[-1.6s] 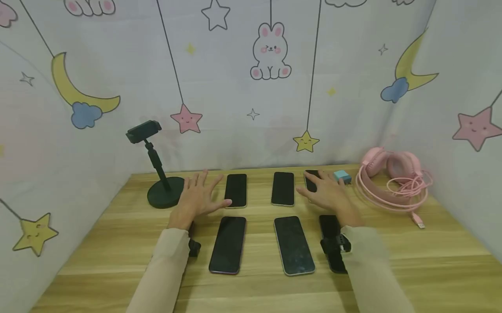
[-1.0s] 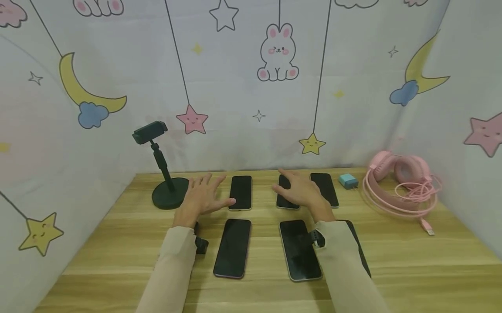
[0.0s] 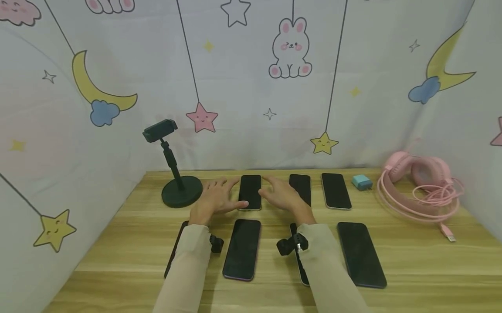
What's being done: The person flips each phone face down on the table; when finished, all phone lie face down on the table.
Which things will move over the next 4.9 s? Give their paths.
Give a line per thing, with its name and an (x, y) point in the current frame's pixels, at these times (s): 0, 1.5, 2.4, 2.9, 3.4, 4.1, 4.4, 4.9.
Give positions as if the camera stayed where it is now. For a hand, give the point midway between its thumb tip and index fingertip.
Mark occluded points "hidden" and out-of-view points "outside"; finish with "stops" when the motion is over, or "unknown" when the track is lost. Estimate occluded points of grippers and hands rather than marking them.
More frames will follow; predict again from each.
left hand: (239, 189) (247, 197) (249, 196) (252, 192) (252, 189) (250, 183) (247, 183) (240, 185)
right hand: (256, 182) (251, 192) (256, 190) (253, 185) (251, 187) (252, 190) stops

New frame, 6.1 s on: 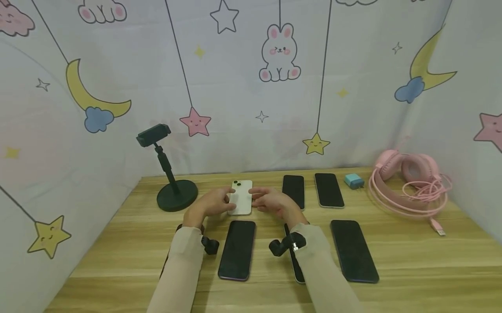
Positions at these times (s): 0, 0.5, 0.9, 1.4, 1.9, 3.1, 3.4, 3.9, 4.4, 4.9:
left hand: (232, 197) (233, 198) (236, 197) (243, 198) (255, 198) (272, 198) (275, 199) (279, 202) stops
right hand: (248, 196) (248, 195) (246, 195) (251, 191) (267, 187) (296, 192) stops

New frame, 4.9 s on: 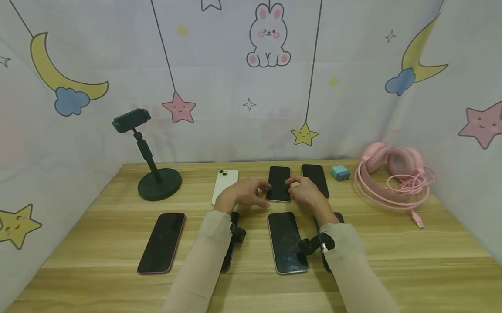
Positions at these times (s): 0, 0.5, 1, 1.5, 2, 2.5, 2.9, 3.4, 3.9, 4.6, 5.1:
lavender phone: (278, 184) (278, 184) (278, 179) (277, 179) (275, 178) (274, 177) (273, 178) (267, 179) (270, 180) (272, 184) (272, 186)
left hand: (266, 195) (269, 197) (271, 192) (273, 186) (276, 181) (274, 179) (272, 177) (263, 176) (263, 178) (259, 182) (259, 185)
right hand: (283, 186) (283, 182) (284, 177) (281, 174) (278, 174) (271, 178) (270, 180) (271, 182) (272, 183) (275, 184) (277, 185)

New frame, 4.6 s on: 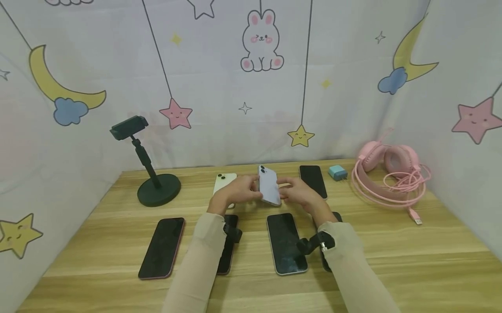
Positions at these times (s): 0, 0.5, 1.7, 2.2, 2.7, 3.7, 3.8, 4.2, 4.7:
left hand: (257, 184) (256, 187) (262, 188) (271, 189) (283, 193) (305, 194) (306, 193) (307, 194) (310, 199)
right hand: (272, 186) (274, 186) (274, 189) (280, 187) (292, 183) (311, 180) (313, 179) (316, 177) (317, 178)

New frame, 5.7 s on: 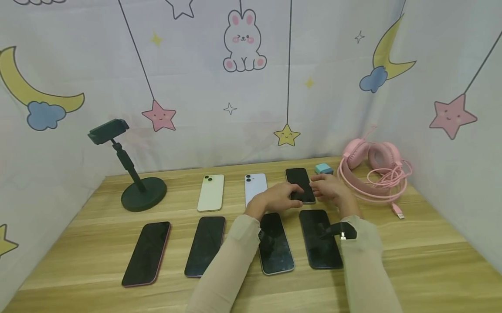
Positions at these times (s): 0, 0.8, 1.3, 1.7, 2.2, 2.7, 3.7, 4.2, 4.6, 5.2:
lavender phone: (300, 185) (300, 184) (300, 181) (299, 179) (298, 178) (297, 179) (292, 180) (288, 181) (291, 182) (293, 183)
left hand: (298, 197) (300, 194) (299, 189) (300, 185) (300, 180) (300, 181) (291, 181) (283, 182) stops
right hand: (305, 180) (304, 178) (305, 176) (305, 174) (302, 174) (299, 175) (288, 180) (287, 181) (289, 181) (292, 180)

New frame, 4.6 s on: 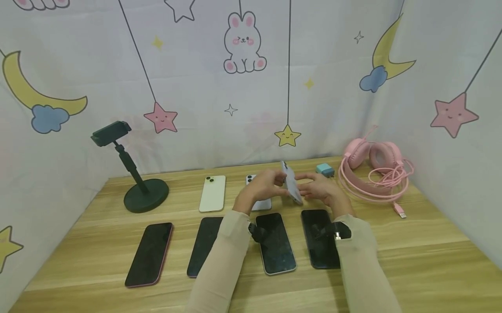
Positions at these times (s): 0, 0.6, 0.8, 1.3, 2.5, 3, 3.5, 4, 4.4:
left hand: (283, 184) (285, 185) (286, 186) (288, 189) (289, 192) (271, 180) (256, 183) (234, 191) (214, 199)
right hand: (291, 181) (294, 181) (295, 180) (298, 180) (300, 178) (290, 174) (275, 176) (255, 183) (235, 191)

